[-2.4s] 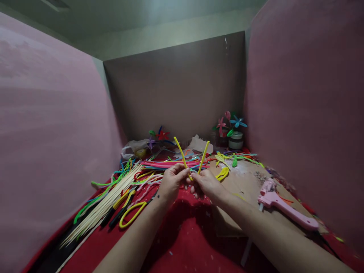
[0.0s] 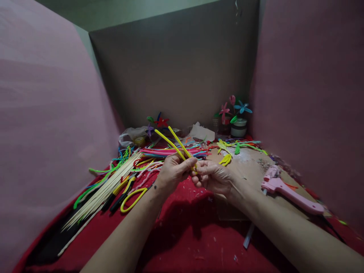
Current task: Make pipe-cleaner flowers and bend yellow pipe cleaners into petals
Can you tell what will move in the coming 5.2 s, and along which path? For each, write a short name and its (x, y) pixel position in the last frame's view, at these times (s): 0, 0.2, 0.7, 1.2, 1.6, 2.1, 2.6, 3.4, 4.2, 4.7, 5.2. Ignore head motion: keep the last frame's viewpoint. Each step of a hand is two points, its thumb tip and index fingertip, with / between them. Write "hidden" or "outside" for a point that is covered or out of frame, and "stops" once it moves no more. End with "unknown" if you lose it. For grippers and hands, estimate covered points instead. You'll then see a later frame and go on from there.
yellow pipe cleaner: (185, 155) (185, 156) (184, 153) (181, 153) (181, 152) (184, 157) (185, 158) (193, 161) (188, 168) (186, 168) (187, 162)
left hand: (196, 159)/(194, 165) (196, 160)/(194, 166) (197, 161)/(193, 167) (196, 162)/(192, 168) (193, 159)/(189, 166) (191, 157)/(185, 163) (193, 158)/(187, 166) (192, 165)/(193, 167) (192, 169)/(190, 173) (190, 168)/(191, 167) (193, 170)/(190, 174)
right hand: (198, 172)/(198, 170) (197, 172)/(199, 172) (195, 174)/(198, 173) (194, 174)/(195, 172) (193, 177)/(194, 171) (191, 172)/(193, 173) (192, 168)/(193, 171) (195, 169)/(197, 172) (195, 170)/(194, 176) (193, 172)/(196, 176) (193, 172)/(194, 178)

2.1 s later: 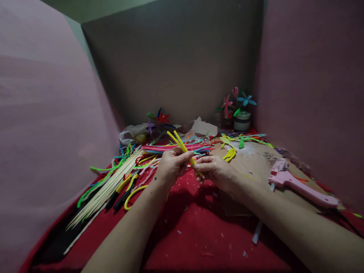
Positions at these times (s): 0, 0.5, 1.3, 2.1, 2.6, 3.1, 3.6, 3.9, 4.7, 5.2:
yellow pipe cleaner: (187, 152) (188, 153) (197, 156) (192, 163) (190, 163) (190, 157) (192, 155) (190, 156) (197, 165) (206, 172)
left hand: (195, 152)/(188, 158) (197, 153)/(190, 161) (196, 160)/(196, 162) (196, 164)/(193, 168) (194, 163)/(195, 162) (196, 165)/(194, 170) (194, 158)/(192, 162) (194, 161)/(193, 165) (197, 163)/(194, 168) (200, 162)/(195, 168)
right hand: (194, 167)/(197, 168) (196, 163)/(197, 166) (198, 164)/(201, 167) (199, 165)/(198, 171) (197, 167)/(200, 171) (197, 167)/(198, 173) (195, 162)/(200, 169) (197, 159)/(193, 160) (197, 168)/(200, 173) (198, 167)/(201, 173)

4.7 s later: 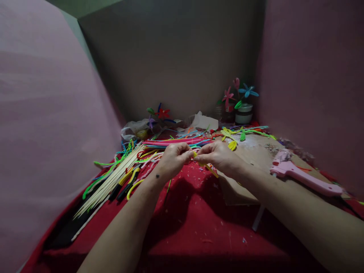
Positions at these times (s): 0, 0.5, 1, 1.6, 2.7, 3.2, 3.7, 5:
yellow pipe cleaner: (196, 156) (205, 163) (199, 151) (199, 152) (198, 148) (200, 149) (201, 149) (203, 146)
left hand: (196, 154)/(193, 159) (199, 153)/(194, 159) (202, 156)/(198, 161) (202, 159)/(198, 166) (198, 149)/(193, 152) (204, 155)/(200, 160) (203, 154)/(195, 156) (203, 151)/(201, 156)
right hand: (196, 159)/(199, 164) (197, 158)/(200, 164) (198, 151)/(203, 154) (197, 152)/(201, 155) (200, 148)/(201, 154) (200, 150)/(202, 154) (198, 149)/(201, 154) (201, 144)/(203, 150)

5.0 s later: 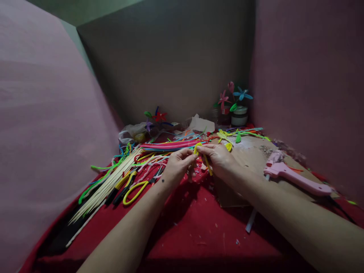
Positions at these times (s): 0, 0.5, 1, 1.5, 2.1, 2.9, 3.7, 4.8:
yellow pipe cleaner: (198, 149) (190, 146) (191, 147) (194, 147) (198, 155) (197, 149) (191, 157) (191, 154)
left hand: (198, 154)/(196, 159) (191, 151)/(188, 152) (195, 154)/(192, 153) (198, 154)/(195, 153) (199, 156)/(196, 158) (195, 153)/(192, 155) (190, 152)/(188, 155) (192, 156)/(192, 157)
right hand: (196, 147)/(199, 152) (194, 147)/(198, 151) (195, 150)/(197, 154) (193, 151)/(197, 158) (196, 146)/(200, 152) (193, 149)/(196, 155) (186, 161)/(193, 169) (188, 161)/(190, 165)

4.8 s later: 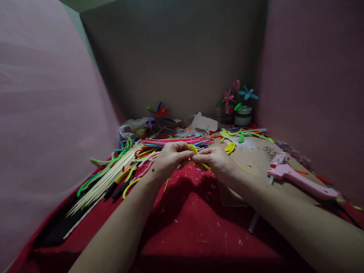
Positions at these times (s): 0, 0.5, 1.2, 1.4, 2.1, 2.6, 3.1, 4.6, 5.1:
yellow pipe cleaner: (195, 152) (192, 152) (192, 152) (195, 152) (195, 157) (194, 159) (199, 148) (203, 144) (200, 151)
left hand: (196, 154)/(196, 155) (193, 159)/(195, 156) (193, 157)/(194, 156) (195, 151)/(195, 153) (195, 152)/(195, 154) (196, 154)/(194, 156) (198, 158)/(195, 163) (204, 153)/(201, 151) (203, 159)/(203, 154)
right hand: (192, 158)/(194, 163) (192, 160)/(193, 163) (189, 158)/(196, 163) (191, 157)/(197, 161) (191, 161)/(197, 166) (192, 163)/(194, 167) (196, 153)/(199, 158) (201, 147)/(204, 151) (203, 144)/(206, 146)

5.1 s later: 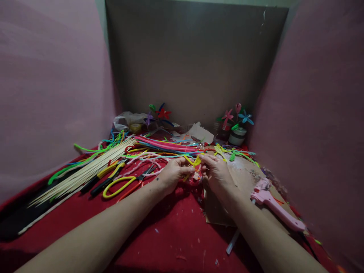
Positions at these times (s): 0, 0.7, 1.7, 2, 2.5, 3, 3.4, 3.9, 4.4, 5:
left hand: (197, 171)/(197, 166) (195, 163)/(194, 165) (195, 162)/(194, 167) (195, 162)/(192, 168) (195, 159)/(193, 164) (196, 160)/(193, 165) (193, 162)/(191, 160) (193, 167)/(195, 166) (193, 165)/(188, 171) (194, 166)/(196, 166)
right hand: (200, 156)/(202, 159) (199, 159)/(199, 157) (194, 160)/(195, 161) (193, 161)/(195, 161) (194, 161)/(195, 159) (196, 158)/(195, 160) (194, 161)/(193, 164) (194, 164)/(199, 166) (192, 163)/(193, 166) (196, 164)/(201, 167)

